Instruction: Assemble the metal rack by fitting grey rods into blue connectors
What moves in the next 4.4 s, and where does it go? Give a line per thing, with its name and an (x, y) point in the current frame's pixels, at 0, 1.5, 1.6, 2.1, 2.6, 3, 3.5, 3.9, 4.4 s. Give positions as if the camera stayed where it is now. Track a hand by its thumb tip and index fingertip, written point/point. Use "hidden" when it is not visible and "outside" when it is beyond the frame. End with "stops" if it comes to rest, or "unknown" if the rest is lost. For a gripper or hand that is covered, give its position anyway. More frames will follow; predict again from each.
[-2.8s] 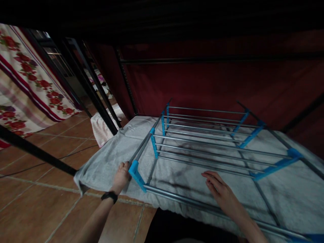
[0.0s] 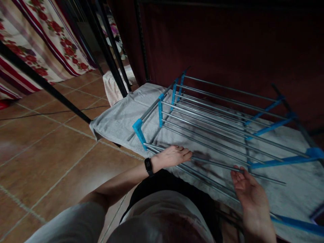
grey metal rod: (210, 162) (210, 157) (212, 158) (215, 163) (212, 165) (213, 167) (216, 171) stops
left hand: (189, 161)/(190, 155) (206, 158)/(207, 156) (207, 159)/(208, 157) (209, 163)/(210, 162) (209, 166)/(210, 165) (212, 169)/(213, 168) (217, 175)/(219, 173) (219, 176)/(221, 175) (219, 176)/(221, 174)
right hand: (243, 172)/(243, 170) (258, 171)/(252, 169) (264, 173)/(257, 171) (277, 183)/(271, 181) (279, 196)/(278, 195) (270, 204)/(268, 203) (322, 242)/outside (301, 223)/(309, 215) (299, 223)/(309, 214)

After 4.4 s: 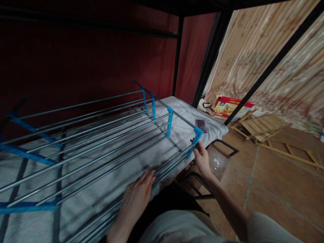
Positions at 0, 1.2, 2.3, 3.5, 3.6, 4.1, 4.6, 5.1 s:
grey metal rod: (151, 175) (152, 176) (150, 178) (135, 194) (132, 197) (129, 203) (126, 209) (127, 206)
left hand: (152, 179)/(155, 172) (152, 179)/(156, 173) (149, 182)/(151, 179) (112, 213)/(120, 202) (100, 222)/(109, 211) outside outside outside
right hand: (193, 150)/(192, 141) (193, 151)/(192, 141) (192, 150)/(192, 141) (172, 166)/(165, 159) (157, 178)/(147, 174) (108, 230)/(83, 237) outside outside

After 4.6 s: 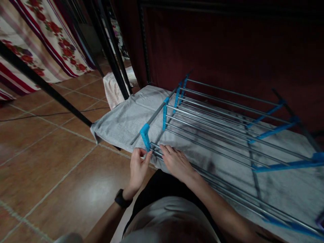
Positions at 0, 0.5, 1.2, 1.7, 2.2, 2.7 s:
left hand: (151, 152)/(146, 155) (151, 146)/(151, 139) (149, 148)/(150, 147) stops
right hand: (164, 155)/(160, 147) (153, 148)/(149, 142) (147, 146)/(150, 143) (148, 145)/(151, 144) stops

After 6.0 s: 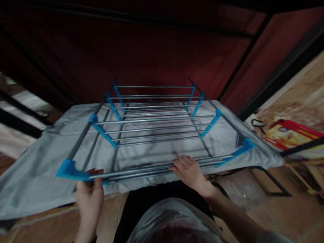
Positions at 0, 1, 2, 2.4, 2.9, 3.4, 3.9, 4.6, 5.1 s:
grey metal rod: (170, 166) (163, 168) stops
grey metal rod: (95, 140) (95, 140) (96, 145) (29, 135) outside (136, 128) (178, 163) (182, 164) (182, 163)
left hand: (102, 177)/(98, 171) (92, 195)/(100, 179) (79, 183)/(81, 182) (70, 198)/(67, 212) (82, 205)/(78, 222) (99, 204)/(100, 208) (109, 198)/(110, 202) (108, 193)/(107, 200) (111, 189)/(110, 196)
right hand: (171, 167)/(174, 167) (172, 172)/(175, 166) (172, 170)/(174, 166) (172, 170)/(173, 166) (172, 169)/(173, 166) (172, 169)/(173, 166) (172, 170)/(172, 163) (178, 173)/(172, 170) (182, 179)/(175, 176)

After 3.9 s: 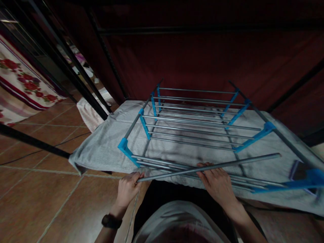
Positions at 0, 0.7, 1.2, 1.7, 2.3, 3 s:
grey metal rod: (205, 168) (211, 170) (211, 169) (210, 173) (207, 173) (215, 171)
left hand: (141, 176)/(141, 180) (141, 171)/(139, 177) (144, 170)/(142, 174) (145, 169)/(143, 174) (148, 167)/(145, 173) (154, 169)/(153, 166)
right hand: (199, 173)/(198, 166) (205, 177)/(199, 173) (209, 185)/(203, 179) (202, 177)/(197, 170) (203, 176)/(200, 170) (202, 174)/(200, 169)

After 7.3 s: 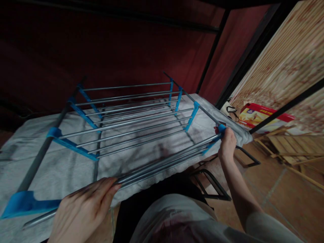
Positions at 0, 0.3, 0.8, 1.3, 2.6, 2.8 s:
grey metal rod: (162, 165) (146, 170) (143, 172) (138, 172) stops
left hand: (115, 190)/(117, 182) (120, 186)/(119, 180) (119, 183)/(121, 180) outside outside/(37, 197) outside/(39, 198)
right hand: (230, 129)/(218, 129) (217, 134)/(228, 122) (153, 174)/(142, 167) (155, 168)/(136, 169) (58, 209)/(37, 206) (57, 210)/(34, 208)

